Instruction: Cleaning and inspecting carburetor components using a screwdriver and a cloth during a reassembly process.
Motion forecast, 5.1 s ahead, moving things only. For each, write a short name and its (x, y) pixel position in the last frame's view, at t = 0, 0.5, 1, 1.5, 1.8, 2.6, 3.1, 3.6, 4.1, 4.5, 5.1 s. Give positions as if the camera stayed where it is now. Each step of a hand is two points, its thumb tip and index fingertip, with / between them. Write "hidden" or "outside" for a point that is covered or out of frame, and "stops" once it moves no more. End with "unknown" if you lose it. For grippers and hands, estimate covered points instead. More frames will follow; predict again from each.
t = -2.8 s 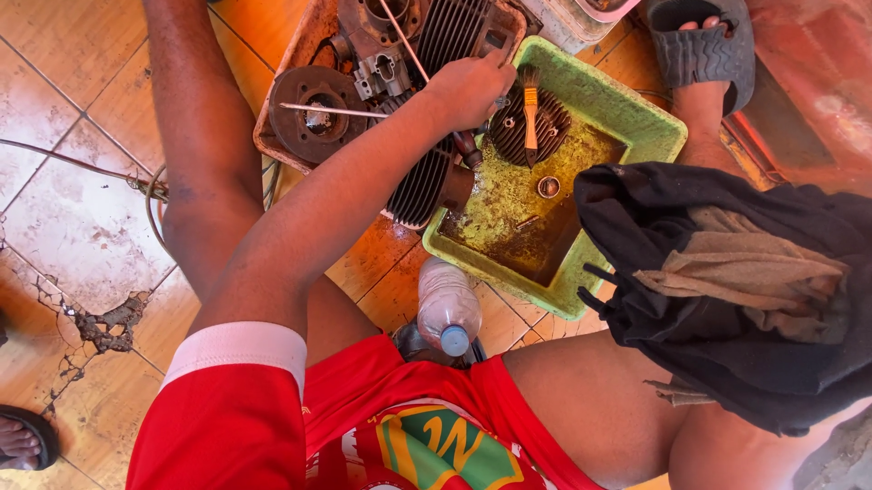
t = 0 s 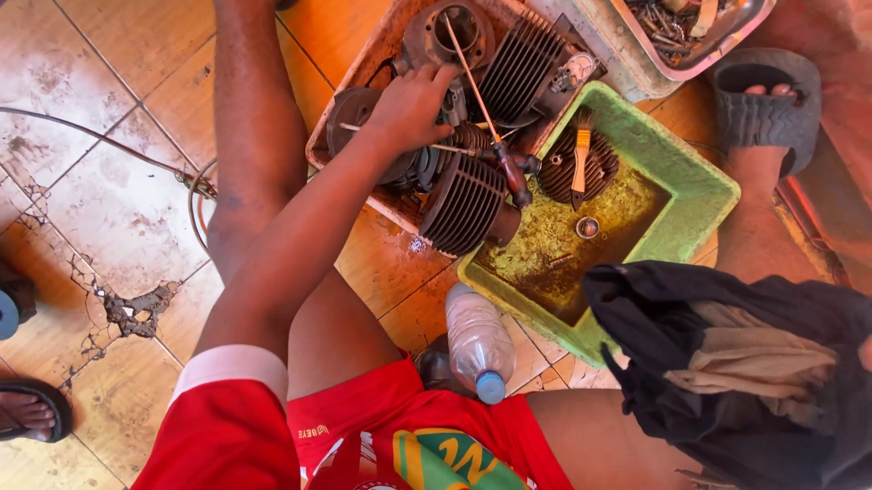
gray metal carburetor body: (447, 98) (439, 78) (453, 206) (465, 331) (453, 330) (509, 427) (462, 415) (467, 395) (459, 288) (452, 322) (468, 382)
black cloth rag: hidden hidden hidden (718, 416) (600, 411) (608, 348) (548, 430) (544, 379) (441, 419) outside (572, 369)
left hand: (443, 127)/(449, 70) (419, 80)/(426, 63) (425, 199)/(472, 204) (430, 332)/(495, 283) (426, 315)/(474, 292) (487, 389)/(518, 366) (434, 444)/(487, 363) (465, 449)/(491, 361) (423, 324)/(471, 316) (380, 304)/(464, 308) (418, 431)/(474, 330)

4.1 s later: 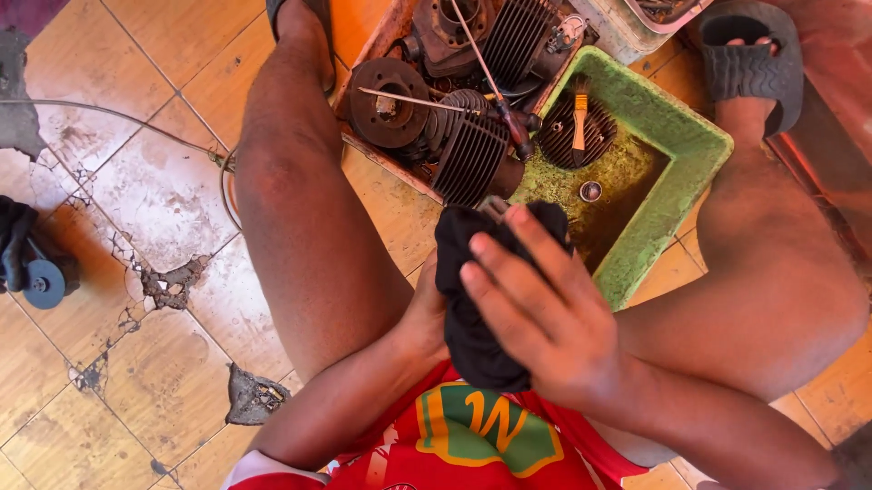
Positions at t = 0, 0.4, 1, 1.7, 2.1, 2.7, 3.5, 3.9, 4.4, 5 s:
gray metal carburetor body: (493, 211) (488, 242) (507, 289) (524, 278) (477, 310) (443, 333) (467, 306) (475, 343) (476, 351) (464, 278)
black cloth rag: (490, 299) (494, 389) (604, 260) (586, 334) (747, 214) (614, 289) (757, 178) (548, 331) (543, 362) (510, 340)
left hand: (461, 247)/(504, 240) (422, 228)/(498, 233) (466, 324)/(507, 256) (492, 233)/(580, 263) (468, 268)/(540, 233) (451, 288)/(512, 209) (448, 249)/(502, 260) (451, 225)/(519, 259) (480, 236)/(525, 263) (420, 230)/(489, 236)
right hand: (482, 306)/(469, 268) (496, 378)/(470, 357) (553, 271)/(573, 224) (593, 310)/(607, 301) (742, 242)/(736, 176) (623, 313)/(593, 259) (721, 210)/(762, 132) (551, 364)/(507, 322) (551, 360)/(521, 333) (520, 353)/(495, 299)

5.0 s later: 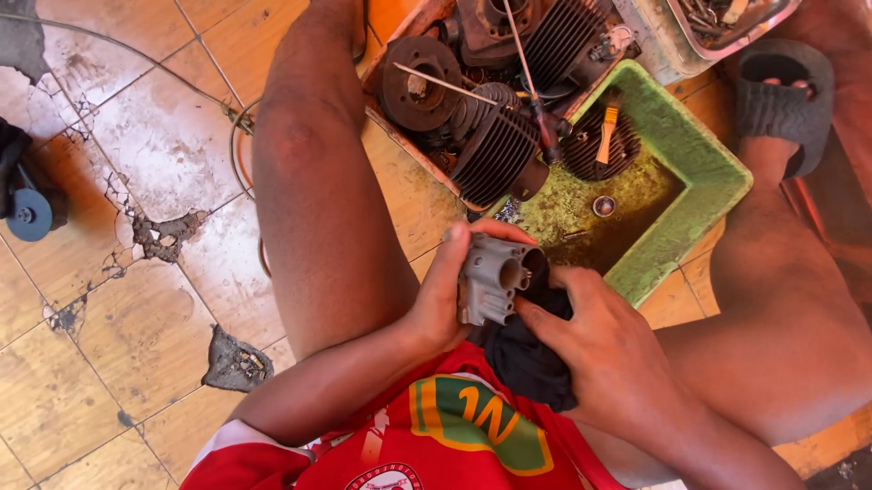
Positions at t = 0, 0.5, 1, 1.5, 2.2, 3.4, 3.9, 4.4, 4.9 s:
gray metal carburetor body: (493, 279) (514, 238) (489, 293) (497, 281) (517, 284) (516, 276) (507, 269) (499, 263) (494, 273)
black cloth rag: (529, 347) (630, 332) (567, 333) (559, 333) (615, 381) (584, 277) (562, 273) (605, 336) (562, 293)
left hand: (456, 225)/(523, 240) (509, 168)/(533, 237) (509, 247)/(527, 289) (513, 259)/(522, 273) (539, 337)/(535, 246) (506, 228)/(525, 234) (490, 218)/(517, 221) (467, 198)/(518, 228) (465, 188)/(528, 212)
right hand: (536, 361)/(520, 305) (650, 344)/(613, 283) (578, 330)/(548, 292) (557, 369)/(547, 288) (658, 384)/(634, 332) (565, 309)/(578, 233) (520, 305)/(511, 264) (589, 352)/(588, 308) (512, 339)/(543, 238)

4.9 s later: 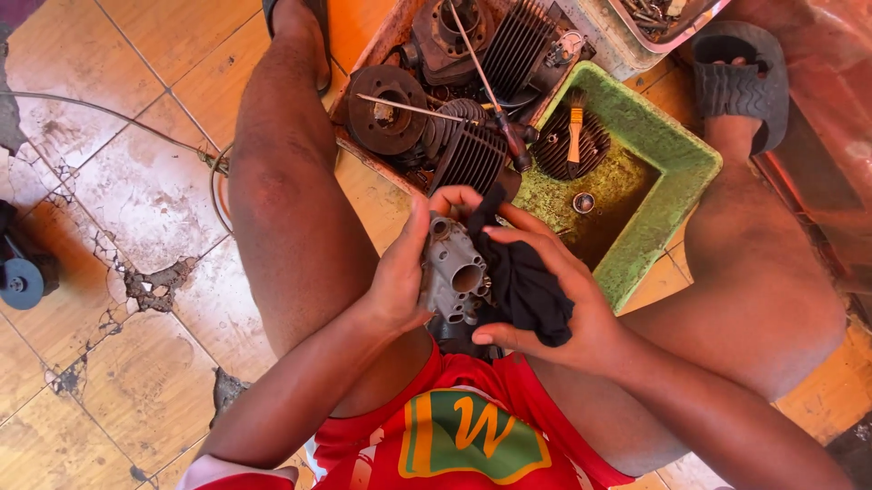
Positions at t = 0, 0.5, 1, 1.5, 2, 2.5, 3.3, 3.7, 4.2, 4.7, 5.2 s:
gray metal carburetor body: (455, 272) (466, 272) (468, 267) (468, 256) (455, 228) (467, 204) (475, 210) (471, 182) (445, 204) (470, 255) (469, 244)
black cloth rag: (525, 283) (536, 280) (521, 296) (529, 289) (566, 246) (515, 257) (588, 204) (469, 267) (620, 234) (566, 257) (525, 274)
left hand: (414, 193)/(481, 208) (453, 204)/(512, 211) (473, 228)/(472, 242) (463, 198)/(468, 217) (420, 168)/(436, 176) (429, 167)/(463, 167) (456, 190)/(477, 185) (440, 172)/(467, 173) (407, 172)/(432, 170) (464, 215)/(505, 183) (461, 203)/(506, 232)
right hand: (483, 335)/(498, 231) (495, 292)/(523, 246) (523, 310)/(512, 267) (504, 298)/(505, 279) (555, 249)/(574, 202) (508, 276)/(500, 199) (576, 236)/(636, 153) (443, 293)/(431, 255) (639, 253)/(617, 166) (509, 313)/(535, 205) (532, 274)/(527, 230)

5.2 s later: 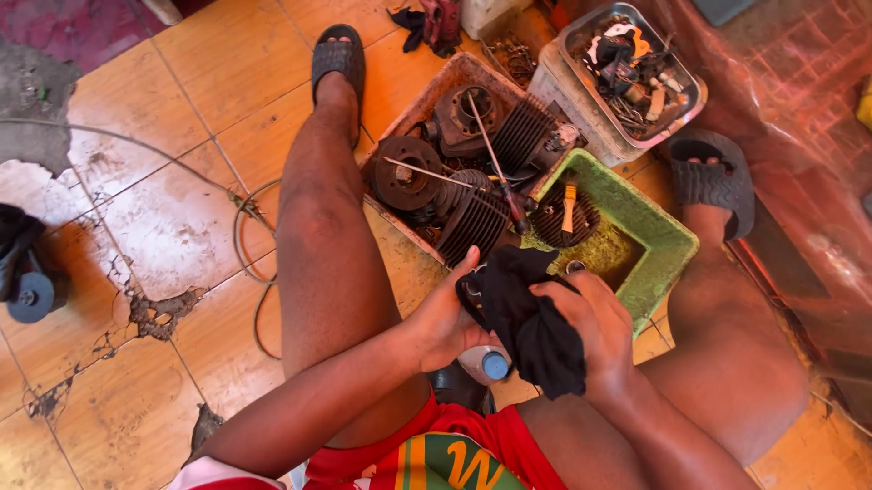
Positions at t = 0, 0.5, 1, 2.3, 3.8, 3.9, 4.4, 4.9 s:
gray metal carburetor body: (476, 290) (480, 284) (485, 279) (477, 302) (423, 384) (424, 373) (431, 266) (467, 288)
black cloth rag: (529, 316) (524, 329) (487, 344) (485, 368) (510, 403) (502, 403) (552, 347) (521, 301)
left hand: (471, 251)/(509, 282) (457, 265)/(470, 255) (471, 272)/(484, 257) (464, 309)/(489, 261) (414, 393)/(432, 337) (422, 380)/(437, 321) (410, 226)/(457, 207) (443, 253)/(495, 219)
right hand: (535, 317)/(532, 277) (525, 346)/(526, 287) (501, 383)/(494, 333) (513, 380)/(497, 348) (525, 405)/(492, 388) (519, 416)/(490, 387) (555, 366)/(554, 307) (511, 325)/(514, 290)

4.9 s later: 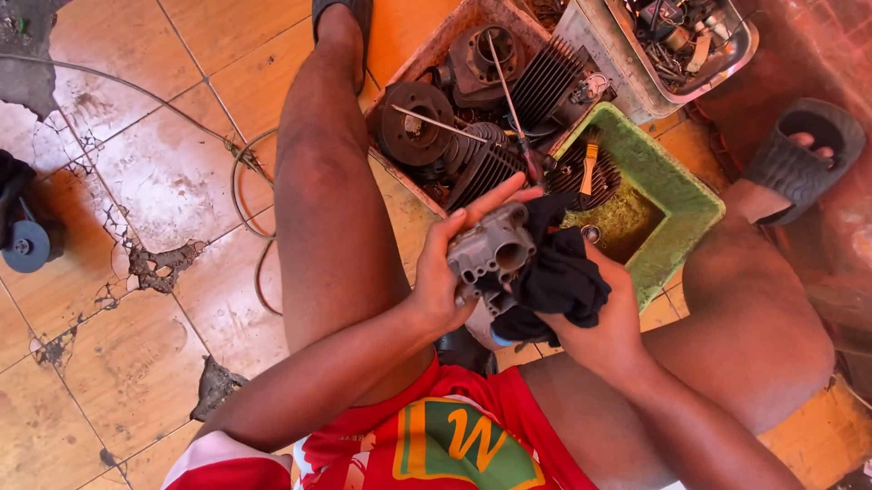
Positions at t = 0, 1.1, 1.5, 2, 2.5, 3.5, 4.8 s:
gray metal carburetor body: (490, 253) (481, 266) (453, 239) (402, 249) (410, 243) (475, 248) (470, 244)
black cloth rag: (556, 272) (534, 278) (493, 317) (654, 147) (478, 58) (472, 89) (472, 89)
left hand: (467, 215)/(526, 179) (462, 233)/(527, 217) (429, 213)/(480, 177) (377, 224)/(454, 201) (366, 235)/(438, 202) (460, 233)/(486, 216) (455, 226)/(479, 207)
right hand: (535, 295)/(540, 258) (530, 307)/(557, 235) (491, 346)/(490, 280) (621, 149)/(650, 120) (453, 20)/(473, 19) (637, 223)/(634, 221) (561, 97)/(563, 100)

